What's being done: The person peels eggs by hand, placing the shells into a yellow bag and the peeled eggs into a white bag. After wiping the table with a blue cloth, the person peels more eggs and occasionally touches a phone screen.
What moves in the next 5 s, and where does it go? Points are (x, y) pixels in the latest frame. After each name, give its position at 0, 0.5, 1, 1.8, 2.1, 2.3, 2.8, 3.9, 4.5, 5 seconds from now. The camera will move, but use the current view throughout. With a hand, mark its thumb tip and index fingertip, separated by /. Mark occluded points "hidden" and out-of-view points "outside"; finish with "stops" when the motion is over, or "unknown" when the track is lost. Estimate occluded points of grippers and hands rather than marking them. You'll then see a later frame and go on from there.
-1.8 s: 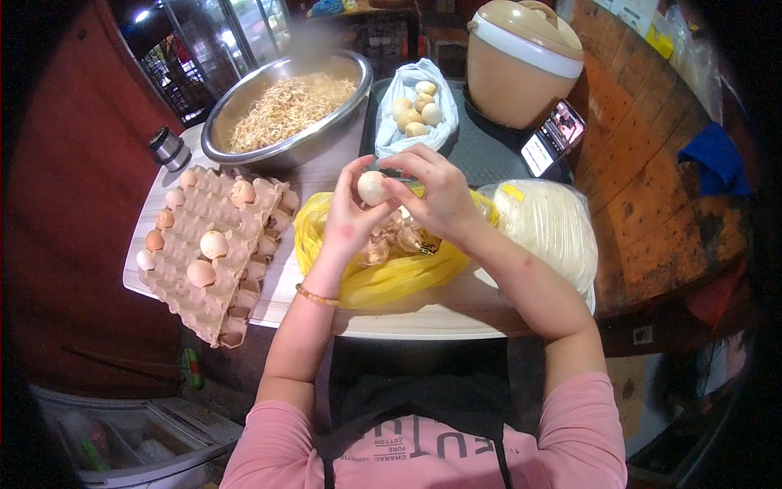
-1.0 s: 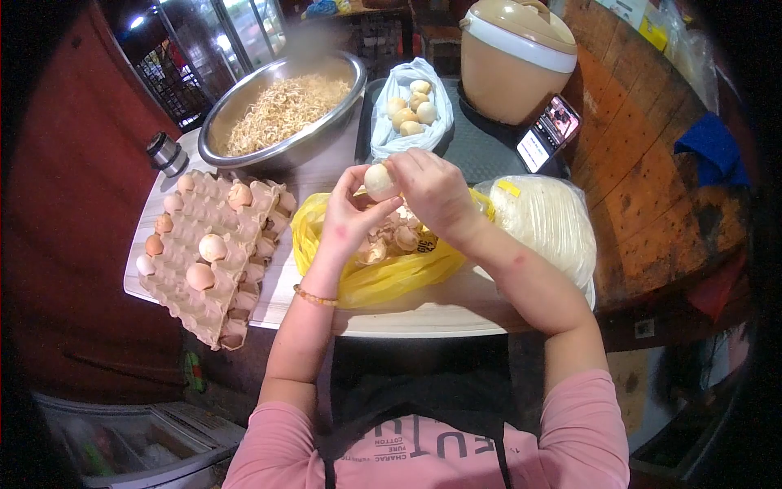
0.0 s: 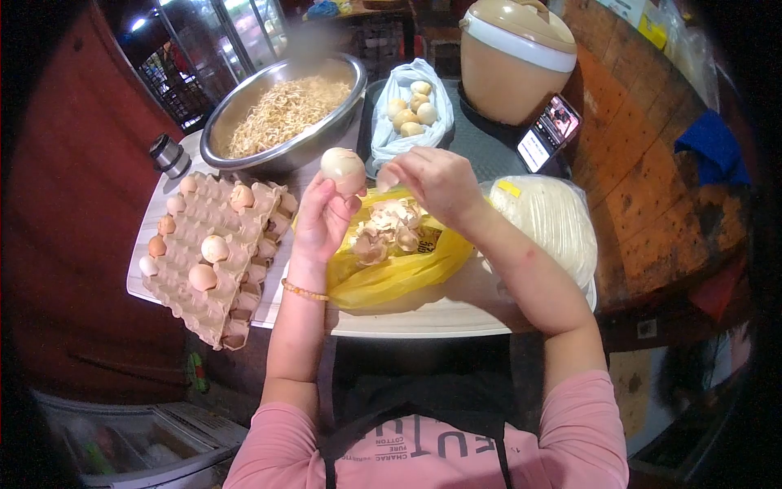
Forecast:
pale boiled egg: (343, 170) (374, 178) (370, 174) (386, 180) (387, 180) (388, 177) (380, 193) (382, 185) (380, 191) (371, 181)
left hand: (328, 176)/(344, 155) (377, 195)/(377, 169) (368, 186)/(364, 156) (390, 198)/(375, 172) (390, 199)/(374, 170) (393, 193)/(376, 165) (372, 176)/(384, 174) (375, 181)/(378, 172) (386, 187)/(384, 172) (365, 176)/(374, 165)
right hand: (400, 162)/(406, 160) (388, 167)/(392, 163) (408, 152)/(415, 152) (400, 155)/(392, 160) (400, 155)/(389, 159) (400, 153)/(390, 155) (385, 177)/(380, 167) (388, 169)/(384, 164) (394, 168)/(397, 164) (406, 150)/(404, 150)

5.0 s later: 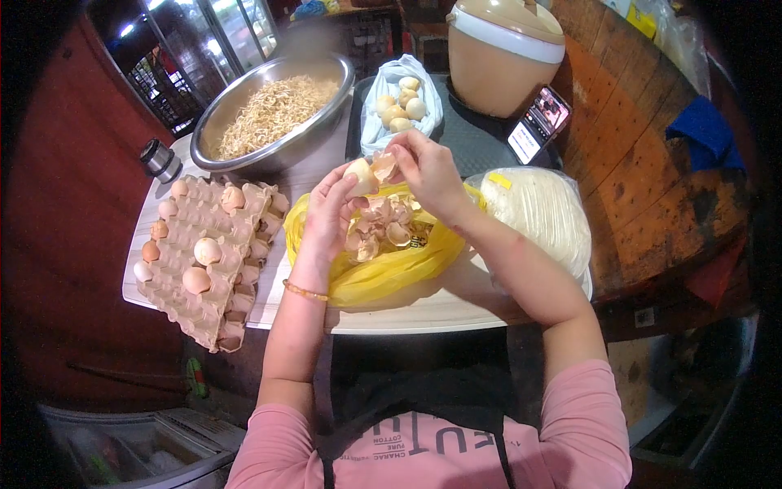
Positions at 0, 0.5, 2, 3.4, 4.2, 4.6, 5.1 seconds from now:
pale boiled egg: (360, 177) (363, 181) (393, 94) stops
cracked boiled egg: (208, 252) (208, 252) (208, 252) (349, 204) (363, 196) stops
left hand: (354, 172)/(363, 161) (349, 167)/(367, 162) (366, 109)/(355, 94) (336, 195)/(350, 185) (349, 176)/(373, 180) (352, 178)/(371, 178) (355, 182)/(369, 174)
right hand: (395, 144)/(393, 145) (403, 132)/(396, 135) (378, 206)/(378, 200) (358, 231)/(338, 168) (367, 200)/(350, 163) (366, 196)/(348, 167) (371, 184)/(351, 167)

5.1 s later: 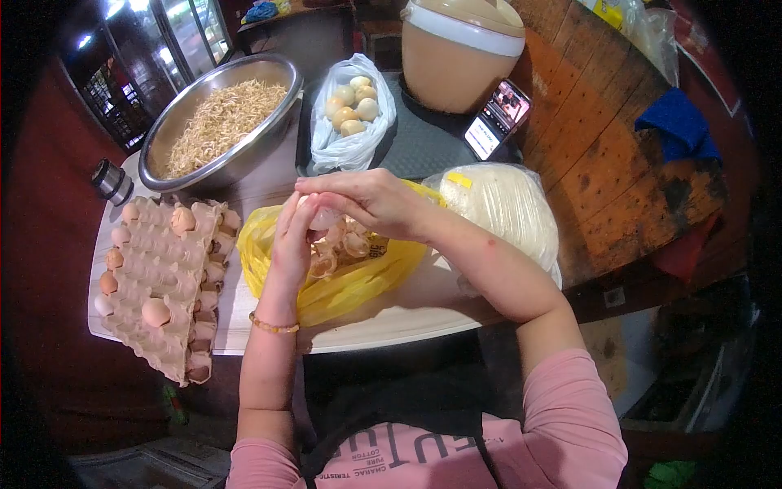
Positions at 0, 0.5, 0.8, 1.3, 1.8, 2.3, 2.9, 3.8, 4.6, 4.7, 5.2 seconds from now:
cracked boiled egg: (318, 213) (281, 195) (313, 192) (325, 196) (328, 190) (324, 188) (321, 185) (326, 195) stops
left hand: (307, 195)/(321, 184) (257, 185)/(286, 178) (298, 187)/(312, 174) (331, 202)/(325, 180) (319, 193)/(317, 174) (330, 199)/(312, 182) (313, 192)/(311, 175) (333, 206)/(328, 179) (332, 204)/(320, 180) (333, 204)/(319, 180) (325, 203)/(320, 182)
right hand: (323, 197)/(302, 180) (322, 195)/(310, 165) (316, 193)/(317, 170) (334, 168)/(327, 170) (345, 155)/(346, 155) (327, 174)/(332, 177) (346, 156)/(345, 160) (334, 170)/(335, 173) (328, 170)/(326, 169) (323, 177)/(324, 170) (336, 166)/(332, 170)

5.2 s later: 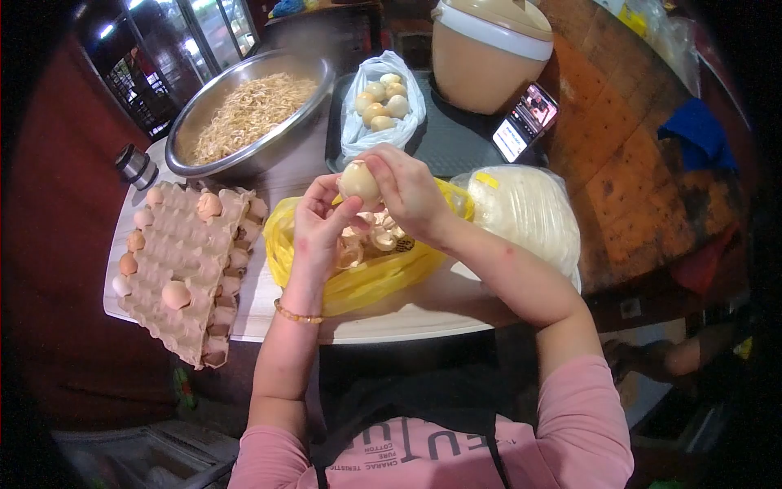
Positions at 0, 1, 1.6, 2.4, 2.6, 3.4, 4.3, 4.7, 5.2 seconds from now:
cracked boiled egg: (360, 183) (355, 181) (347, 173) (356, 182) (356, 180) (361, 192) (336, 185) (353, 191) (354, 191)
left hand: (356, 194)/(352, 174) (357, 196)/(352, 170) (330, 187)/(338, 162) (368, 201)/(360, 170) (366, 201)/(361, 171) (348, 186)/(360, 167) (352, 193)/(313, 145) (370, 206)/(328, 149) (364, 200)/(341, 163)
right hand: (370, 159)/(365, 162) (370, 158)/(358, 155) (369, 158)/(363, 156) (372, 166)/(366, 160) (374, 157)/(367, 154) (367, 170)/(367, 160) (365, 177)/(371, 159) (354, 186)/(349, 165) (362, 170)/(359, 165)

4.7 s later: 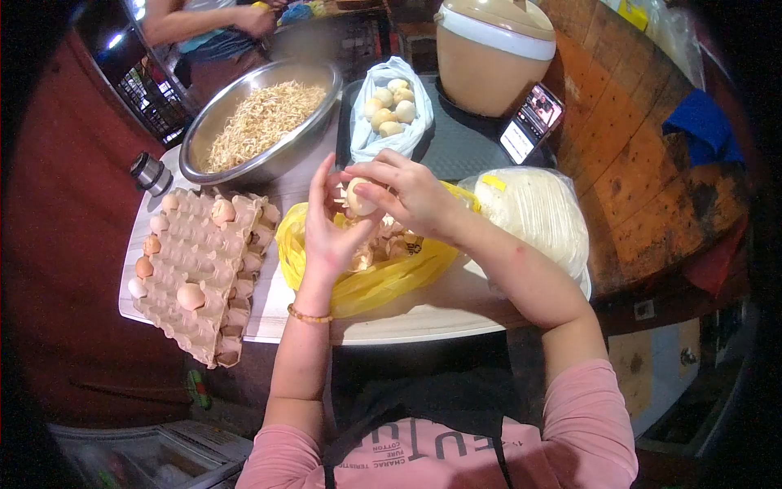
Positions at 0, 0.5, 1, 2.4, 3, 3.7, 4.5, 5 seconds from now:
cracked boiled egg: (360, 196) (361, 196) (360, 194) (363, 198) (360, 195) (364, 194) (361, 194) (343, 182)
left hand: (378, 210)/(336, 156) (371, 205)/(348, 169) (371, 207)/(345, 164) (367, 204)/(344, 160) (372, 205)/(329, 154) (375, 209)/(332, 151) (375, 207)/(327, 151) (337, 186)/(328, 159)
right hand: (360, 191)/(356, 171) (368, 176)/(365, 171) (380, 161)/(378, 158) (371, 167)/(364, 170) (369, 168)/(368, 170) (379, 161)/(375, 162) (377, 174)/(377, 169) (388, 156)/(388, 155)

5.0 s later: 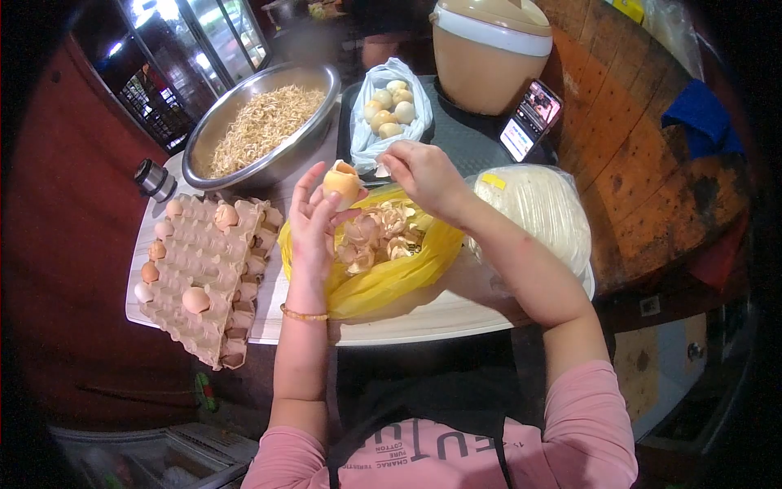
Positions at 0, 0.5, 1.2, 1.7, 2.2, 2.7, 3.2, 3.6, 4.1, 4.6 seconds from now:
cracked boiled egg: (341, 185) (349, 186) (362, 184) (332, 186) (324, 146) (394, 100) stops
left hand: (335, 189)/(327, 162) (331, 187)/(344, 173) (358, 193)/(343, 163) (308, 178)/(339, 178) (305, 137)/(321, 131) (406, 94)/(396, 90) (359, 143)/(354, 120) (326, 167)/(313, 142) stops
right hand: (385, 158)/(386, 156) (368, 197)/(369, 174) (383, 166)/(381, 165) (382, 173)/(383, 188) (366, 208)/(356, 191) (370, 192)/(374, 186) (389, 138)/(392, 127) (540, 111)/(544, 111) (540, 152)/(537, 150) (522, 148)/(539, 153)

